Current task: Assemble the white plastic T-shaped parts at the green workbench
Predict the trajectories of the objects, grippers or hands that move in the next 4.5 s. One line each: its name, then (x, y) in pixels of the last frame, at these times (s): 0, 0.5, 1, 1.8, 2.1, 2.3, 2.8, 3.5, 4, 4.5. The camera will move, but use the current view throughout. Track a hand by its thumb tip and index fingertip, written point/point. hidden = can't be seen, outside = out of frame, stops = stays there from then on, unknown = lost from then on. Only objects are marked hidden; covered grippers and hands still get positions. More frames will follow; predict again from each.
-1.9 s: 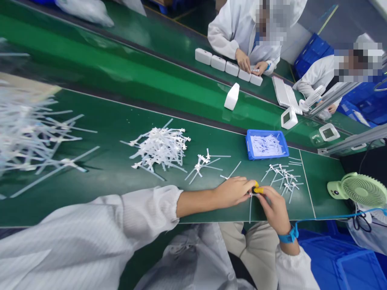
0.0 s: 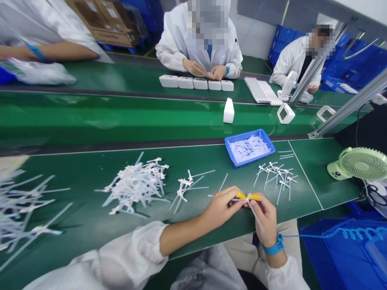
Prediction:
white plastic T-shaped part: (248, 199) (272, 188) (278, 201) stops
white plastic T-shaped part: (218, 193) (218, 193) (218, 193) (225, 212) (227, 203) (224, 203) (238, 198) (245, 199) (246, 201) (246, 202)
left hand: (245, 201)/(245, 204) (249, 229)/(255, 215) outside outside outside outside (243, 222)/(245, 226) (240, 203)/(240, 203) (240, 205)/(241, 205) (241, 206)/(241, 205)
right hand: (252, 201)/(246, 200) (274, 188)/(274, 180) (227, 199)/(218, 195) (231, 200)/(231, 199) (235, 202)/(230, 203) (233, 199)/(232, 202) (244, 205)/(245, 215) (250, 202)/(251, 211) (249, 152)/(244, 150) (248, 151)/(245, 150)

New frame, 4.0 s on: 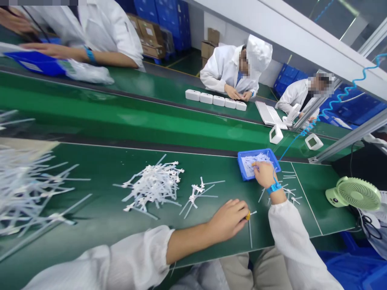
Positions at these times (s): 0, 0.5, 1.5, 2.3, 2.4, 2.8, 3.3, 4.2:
short translucent plastic tube: hidden hidden (257, 163) (253, 222) stops
right hand: (256, 167)/(251, 165) (254, 166)/(251, 165) (260, 160)/(255, 160) (253, 220)/(254, 226) (253, 221)/(254, 227) (253, 220)/(254, 224) (252, 220)/(254, 222) (252, 221)/(251, 226)

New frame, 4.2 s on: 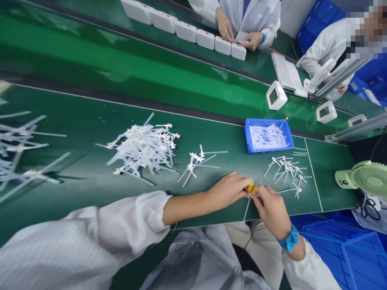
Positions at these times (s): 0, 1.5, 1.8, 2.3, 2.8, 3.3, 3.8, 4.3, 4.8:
left hand: (250, 193)/(246, 192) (250, 193)/(248, 192) (247, 195)/(251, 192) (251, 191)/(248, 188) (254, 194)/(251, 195) (254, 193)/(249, 193) (252, 193)/(247, 196) (268, 177)/(271, 158) (201, 170)/(205, 159)
right hand: (254, 195)/(253, 200) (253, 195)/(252, 201) (273, 191)/(267, 190) (255, 195)/(252, 192) (256, 193)/(250, 196) (256, 194)/(252, 193) (251, 194)/(249, 196) (249, 194)/(245, 194) (249, 198)/(242, 196)

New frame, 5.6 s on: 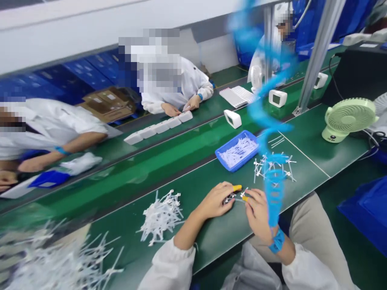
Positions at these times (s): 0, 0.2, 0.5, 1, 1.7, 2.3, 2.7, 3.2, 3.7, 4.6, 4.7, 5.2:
white plastic T-shaped part: (243, 194) (242, 196) (241, 196) (250, 210) (248, 204) stops
short translucent plastic tube: hidden hidden hidden hidden (238, 157) (254, 192) (256, 188) (253, 200) (253, 200) hidden hidden hidden
left hand: (232, 197)/(240, 186) (218, 190)/(226, 180) (240, 202)/(245, 195) (249, 210)/(254, 209) (246, 205)/(251, 205) (246, 204)/(251, 200) (247, 203)/(249, 202) (250, 205)/(250, 198) (250, 204)/(251, 197) (250, 202)/(249, 194) (249, 202)/(248, 192) (250, 202)/(248, 196)
right hand: (249, 203)/(239, 199) (248, 202)/(239, 202) (250, 190)/(242, 189) (235, 156)/(234, 161) (236, 157)/(234, 159) (257, 190)/(254, 192) (258, 192)/(261, 195) (253, 200)/(255, 202) (250, 200)/(253, 200) (251, 201)/(248, 201) (252, 200)/(247, 201) (248, 200)/(250, 205)

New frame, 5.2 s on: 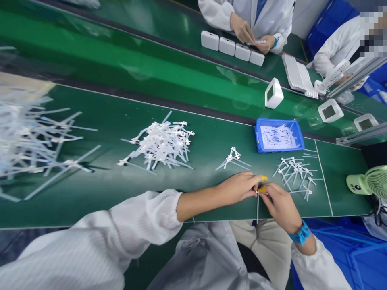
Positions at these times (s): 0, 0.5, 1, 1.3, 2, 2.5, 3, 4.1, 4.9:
white plastic T-shaped part: (258, 193) (259, 193) (259, 192) (259, 191) (260, 186) (264, 191) (263, 190) (282, 180) hidden
short translucent plastic tube: hidden (264, 195) (264, 193) (264, 192) (264, 190) (267, 194) (266, 194) (286, 185) hidden
left hand: (259, 194)/(261, 188) (259, 192)/(259, 190) (260, 194)/(259, 189) (257, 194)/(258, 191) (261, 189)/(257, 186) (263, 192)/(262, 192) (261, 190)/(260, 192) (258, 186)/(262, 185) (232, 145)/(236, 146)
right hand: (261, 192)/(259, 198) (261, 194)/(260, 197) (261, 192)/(262, 199) (268, 191)/(262, 192) (265, 188)/(263, 187) (263, 189)/(262, 190) (263, 191)/(260, 194) (281, 182)/(285, 175) (244, 178)/(234, 171)

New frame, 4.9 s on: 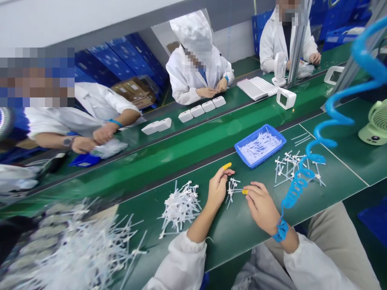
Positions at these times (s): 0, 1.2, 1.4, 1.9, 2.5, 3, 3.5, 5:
white plastic T-shaped part: (233, 190) (240, 190) (252, 188) (256, 184) stops
white plastic T-shaped part: hidden (231, 192) (234, 189) (236, 190) (236, 188) (249, 190) (256, 190) (254, 191)
left hand: (227, 174)/(232, 172) (225, 181)/(232, 177) (230, 185)/(238, 186) (232, 189)/(238, 190) (235, 186)/(240, 187) (248, 188)/(246, 185) (252, 193)/(257, 192) (251, 193)/(254, 190)
right hand: (249, 196)/(238, 195) (263, 201)/(252, 198) (273, 202)/(262, 198) (274, 200)/(263, 195) (273, 201)/(263, 195) (273, 199)/(263, 196) (269, 203)/(260, 197) (270, 203)/(257, 197)

